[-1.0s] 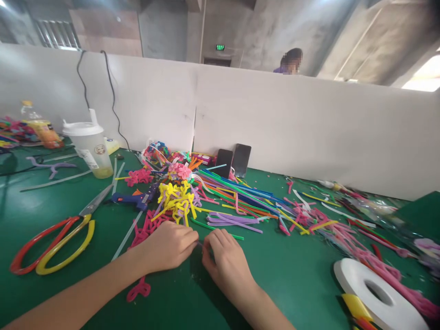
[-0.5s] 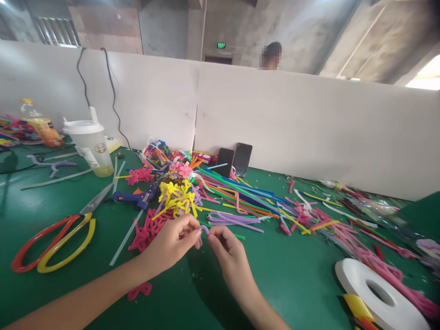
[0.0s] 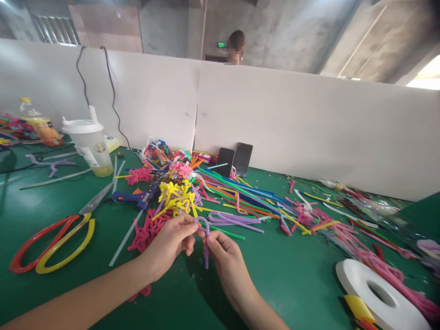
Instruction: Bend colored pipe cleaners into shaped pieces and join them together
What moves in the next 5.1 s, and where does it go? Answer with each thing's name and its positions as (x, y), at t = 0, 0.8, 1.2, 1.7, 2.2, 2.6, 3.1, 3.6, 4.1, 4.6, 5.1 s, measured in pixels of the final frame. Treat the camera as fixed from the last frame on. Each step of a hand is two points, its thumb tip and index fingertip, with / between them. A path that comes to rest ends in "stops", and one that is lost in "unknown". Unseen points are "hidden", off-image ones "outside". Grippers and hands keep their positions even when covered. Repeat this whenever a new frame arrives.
purple pipe cleaner: (206, 235) (206, 240) (196, 239) (205, 247) (200, 240) (200, 238) (202, 240) (196, 237) (206, 242) (196, 237) (196, 250)
left hand: (199, 223)/(199, 229) (205, 233)/(203, 244) (204, 239)/(201, 250) (202, 238)/(203, 248) (202, 237)/(198, 249) (200, 236)/(198, 244) (201, 239)/(203, 244) (204, 234)/(201, 248) (199, 243)/(201, 247) (202, 235)/(199, 248) (202, 239)/(191, 250)
right hand: (209, 234)/(207, 245) (208, 237)/(210, 248) (205, 247)/(204, 260) (208, 239)/(204, 246) (204, 244)/(203, 252) (205, 239)/(206, 252) (207, 241)/(206, 245) (209, 245)/(202, 249) (205, 240)/(204, 249) (209, 245)/(203, 244) (206, 251)/(197, 247)

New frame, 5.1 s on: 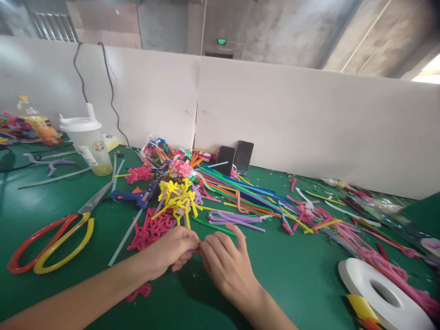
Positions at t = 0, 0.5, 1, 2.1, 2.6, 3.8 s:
purple pipe cleaner: (196, 249) (203, 237) (205, 245) (210, 249) (205, 247) (186, 219)
left hand: (202, 238)/(191, 249) (204, 229)/(203, 239) (203, 232)/(202, 233) (201, 237)/(207, 244) (203, 240)/(204, 238) (180, 207)/(189, 204)
right hand: (207, 250)/(198, 246) (213, 238)/(209, 240) (209, 234)/(205, 241) (212, 230)/(213, 240) (209, 236)/(207, 243) (231, 225)/(227, 222)

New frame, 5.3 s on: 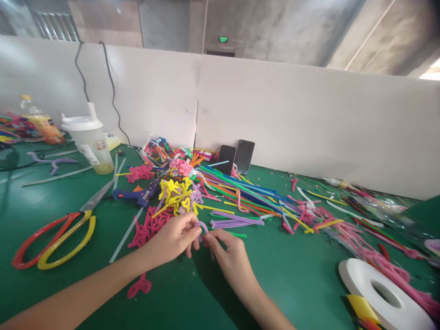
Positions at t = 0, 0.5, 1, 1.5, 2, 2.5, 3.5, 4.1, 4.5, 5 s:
purple pipe cleaner: (204, 228) (205, 228) (203, 234) (204, 238) (206, 245) (197, 234) (205, 243) (198, 244) (206, 238) (206, 237)
left hand: (200, 225)/(199, 232) (204, 226)/(205, 231) (207, 230)/(205, 239) (207, 237)/(205, 240) (204, 245)/(209, 250) (203, 235)/(203, 243) (196, 244)/(198, 249) (203, 234)/(198, 251) (194, 238)/(198, 244) (200, 237)/(197, 245)
right hand: (209, 233)/(204, 243) (205, 234)/(192, 250) (208, 233)/(197, 252) (208, 236)/(205, 257) (207, 248)/(212, 263) (208, 243)/(209, 255) (207, 238)/(206, 248) (210, 243)/(202, 246) (206, 235)/(205, 243) (210, 233)/(210, 240)

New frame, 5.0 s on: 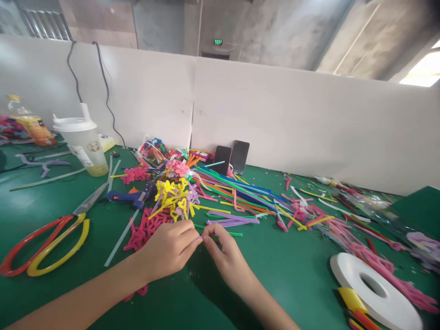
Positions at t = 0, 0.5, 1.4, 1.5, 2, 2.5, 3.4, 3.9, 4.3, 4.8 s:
purple pipe cleaner: (202, 237) (198, 230) (199, 231) (201, 230) (200, 253) (206, 258) hidden hidden hidden hidden
purple pipe cleaner: hidden hidden hidden hidden hidden hidden (213, 225) (202, 235) (202, 230) (202, 222)
left hand: (197, 237)/(194, 245) (200, 232)/(202, 235) (200, 229)/(201, 228) (199, 226)/(199, 222) (201, 233)/(201, 235) (201, 234)/(203, 243) (190, 225)/(199, 224) (199, 238)/(193, 241) (188, 224)/(190, 229) (188, 218)/(190, 222)
right hand: (206, 233)/(206, 240) (205, 233)/(201, 243) (202, 236)/(202, 244) (202, 235)/(201, 244) (203, 233)/(204, 241) (207, 231)/(209, 240) (220, 225)/(217, 227) (206, 240)/(200, 239) (212, 232)/(206, 231) (211, 227)/(204, 231)

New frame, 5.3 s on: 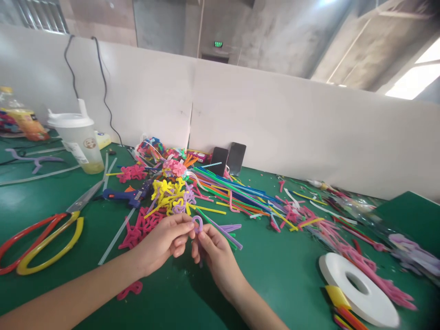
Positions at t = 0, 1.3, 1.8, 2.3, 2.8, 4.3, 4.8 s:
purple pipe cleaner: (199, 225) (196, 235) (194, 229) (195, 233) (191, 232) (195, 238) (191, 231)
left hand: (195, 223)/(193, 231) (194, 225)/(192, 235) (197, 227)/(191, 237) (196, 230)/(194, 239) (196, 233)/(189, 243) (194, 238)/(196, 247) (196, 229)/(191, 241)
right hand: (200, 230)/(196, 238) (203, 228)/(198, 240) (198, 232)/(193, 243) (199, 230)/(193, 244) (195, 241)/(197, 252) (200, 238)/(196, 246) (199, 238)/(199, 245)

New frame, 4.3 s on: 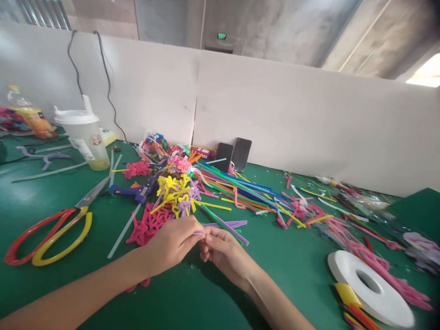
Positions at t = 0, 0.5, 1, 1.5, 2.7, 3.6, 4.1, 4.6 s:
purple pipe cleaner: (201, 234) (196, 227) (201, 238) (197, 227) (205, 244) (194, 229) (186, 223) hidden
purple pipe cleaner: hidden hidden hidden hidden (234, 223) (209, 225) (207, 225) (203, 226)
left hand: (200, 233)/(202, 243) (202, 225)/(197, 237) (198, 236)/(204, 242) (204, 228)/(196, 241) (202, 226)/(203, 230) (189, 213)/(196, 218) (187, 210)/(193, 209) (195, 235)/(194, 241)
right hand: (206, 234)/(203, 241) (205, 234)/(205, 241) (208, 230)/(207, 235) (208, 237)/(203, 243) (208, 226)/(206, 235) (218, 225)/(210, 223) (214, 229)/(209, 229) (208, 234)/(206, 233)

